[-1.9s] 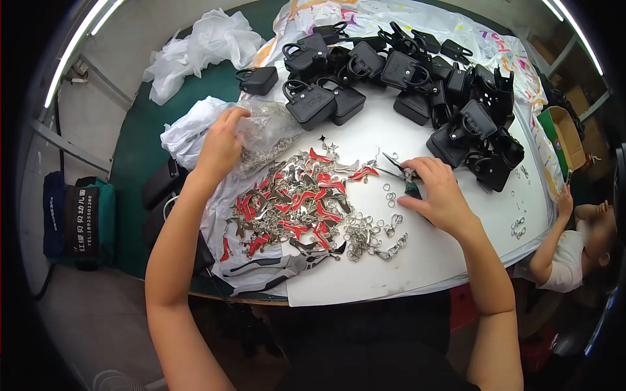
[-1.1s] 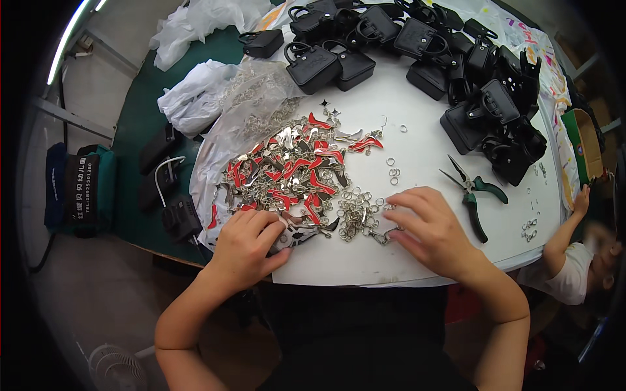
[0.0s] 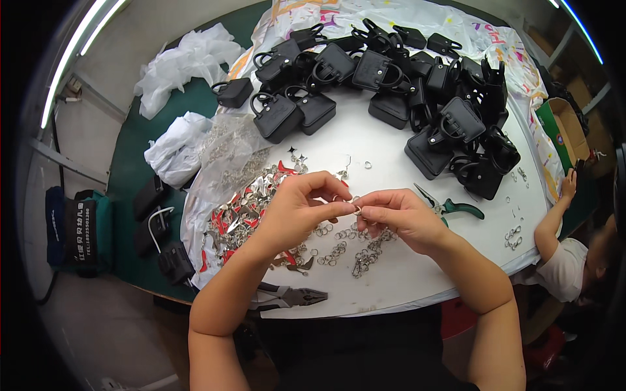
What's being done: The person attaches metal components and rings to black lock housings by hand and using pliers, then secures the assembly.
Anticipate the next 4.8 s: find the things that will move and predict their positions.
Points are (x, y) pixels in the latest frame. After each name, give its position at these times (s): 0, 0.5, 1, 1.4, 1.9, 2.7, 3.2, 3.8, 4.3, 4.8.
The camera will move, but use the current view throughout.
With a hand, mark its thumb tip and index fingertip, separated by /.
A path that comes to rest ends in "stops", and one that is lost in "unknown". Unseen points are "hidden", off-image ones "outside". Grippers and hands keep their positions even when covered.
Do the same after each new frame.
right hand: (365, 210)/(351, 212) (369, 214)/(358, 207) (375, 210)/(372, 204) (403, 197)/(434, 195) (396, 193)/(427, 193) (397, 184)/(421, 191) (393, 192)/(425, 193) (390, 191)/(419, 193) (392, 187)/(419, 193) (397, 179)/(419, 193)

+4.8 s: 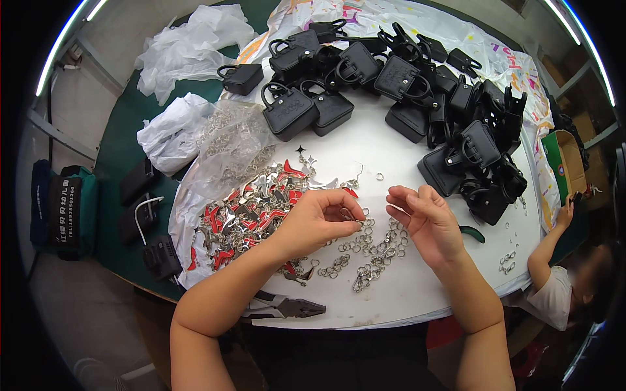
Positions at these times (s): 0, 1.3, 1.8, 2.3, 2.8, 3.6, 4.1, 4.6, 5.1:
right hand: (411, 195)/(430, 213) (405, 212)/(431, 214) (404, 204)/(428, 213) (409, 206)/(428, 213) (408, 208)/(423, 215) unknown

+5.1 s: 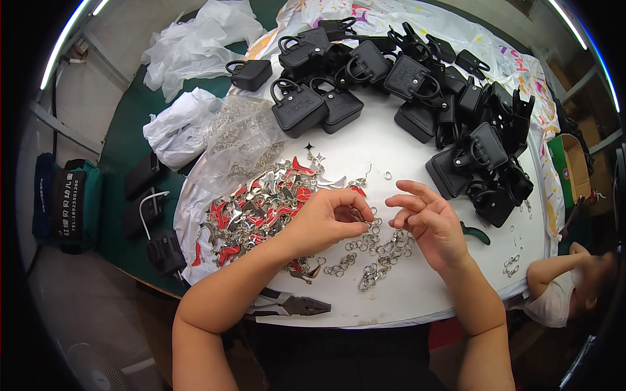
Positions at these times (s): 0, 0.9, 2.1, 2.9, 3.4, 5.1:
right hand: (412, 222)/(396, 183) (434, 188)/(422, 203) unknown

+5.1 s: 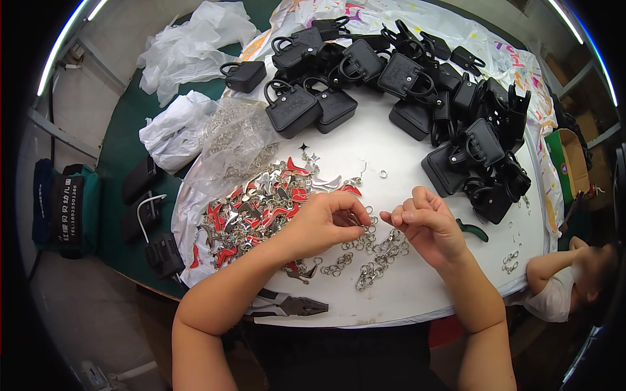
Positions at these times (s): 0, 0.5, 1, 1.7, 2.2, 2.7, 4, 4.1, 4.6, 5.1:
silver clasp with ring: (361, 225) (361, 225) (361, 224) (363, 219) (342, 232) (346, 235) (348, 255) (349, 256) (349, 246) (355, 245)

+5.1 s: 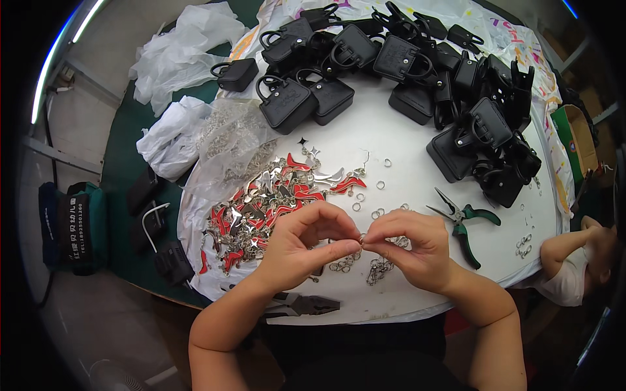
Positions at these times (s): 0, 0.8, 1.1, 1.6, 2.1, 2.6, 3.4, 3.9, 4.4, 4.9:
black handbag-shaped housing: (288, 105) (288, 105) (289, 91) (344, 263) (339, 272) (332, 266) (332, 263) (332, 261) (358, 289) (375, 307)
silver clasp with ring: (362, 240) (388, 211) (397, 209) (373, 262) (375, 271) (370, 266) (370, 264) (371, 262) (379, 286) (398, 313)
left hand: (354, 249)/(352, 232) (348, 173)/(327, 142) (308, 109)/(270, 81) (359, 291)/(337, 224) (351, 293)/(360, 271) (350, 288)/(349, 289) (352, 288)/(350, 277) (351, 285)/(361, 273) (325, 318)/(316, 308) (285, 301)/(283, 275)
right hand: (368, 246)/(367, 238) (392, 214)/(389, 212) (402, 200)/(399, 197) (386, 266)/(386, 257) (377, 284)/(377, 273) (370, 275)/(371, 264) (365, 271)/(375, 257) (366, 268)/(378, 263) (385, 285)/(388, 282) (409, 313)/(404, 312)

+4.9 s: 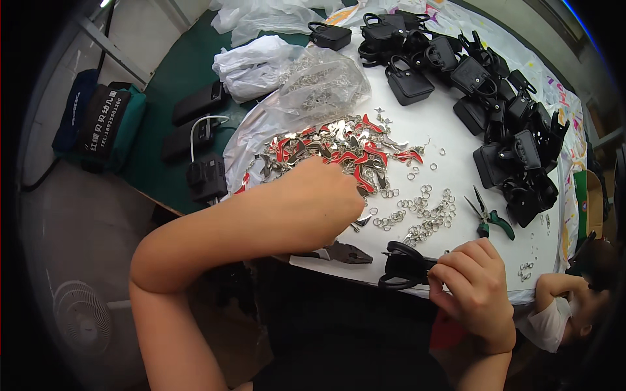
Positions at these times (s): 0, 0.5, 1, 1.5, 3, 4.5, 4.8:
green-handled needle-nose pliers: (486, 220) (486, 220) (486, 220) (486, 220) (428, 282) (427, 263) (495, 233)
grey-handled combination pliers: (321, 254) (313, 243) (321, 265) (331, 265) (305, 257) (335, 242) (310, 223)
black handbag-shaped housing: (409, 267) (388, 267) (375, 265) (381, 263) (357, 264) (389, 259) (365, 266)
silver clasp with ring: (430, 275) (408, 276) (394, 279) (401, 277) (384, 255) hidden (383, 285)
left hand: (321, 243)/(330, 215) (293, 262)/(290, 245) (280, 284)/(287, 259) (293, 279)/(291, 255) (280, 268)/(285, 222) (355, 268)/(352, 209) (354, 282)/(371, 246)
right hand: (438, 279)/(438, 271) (412, 279)/(417, 272) (397, 279)/(402, 273) (412, 280)/(426, 262) (424, 307)/(439, 266) (436, 284)/(457, 252) (483, 248)/(505, 229)

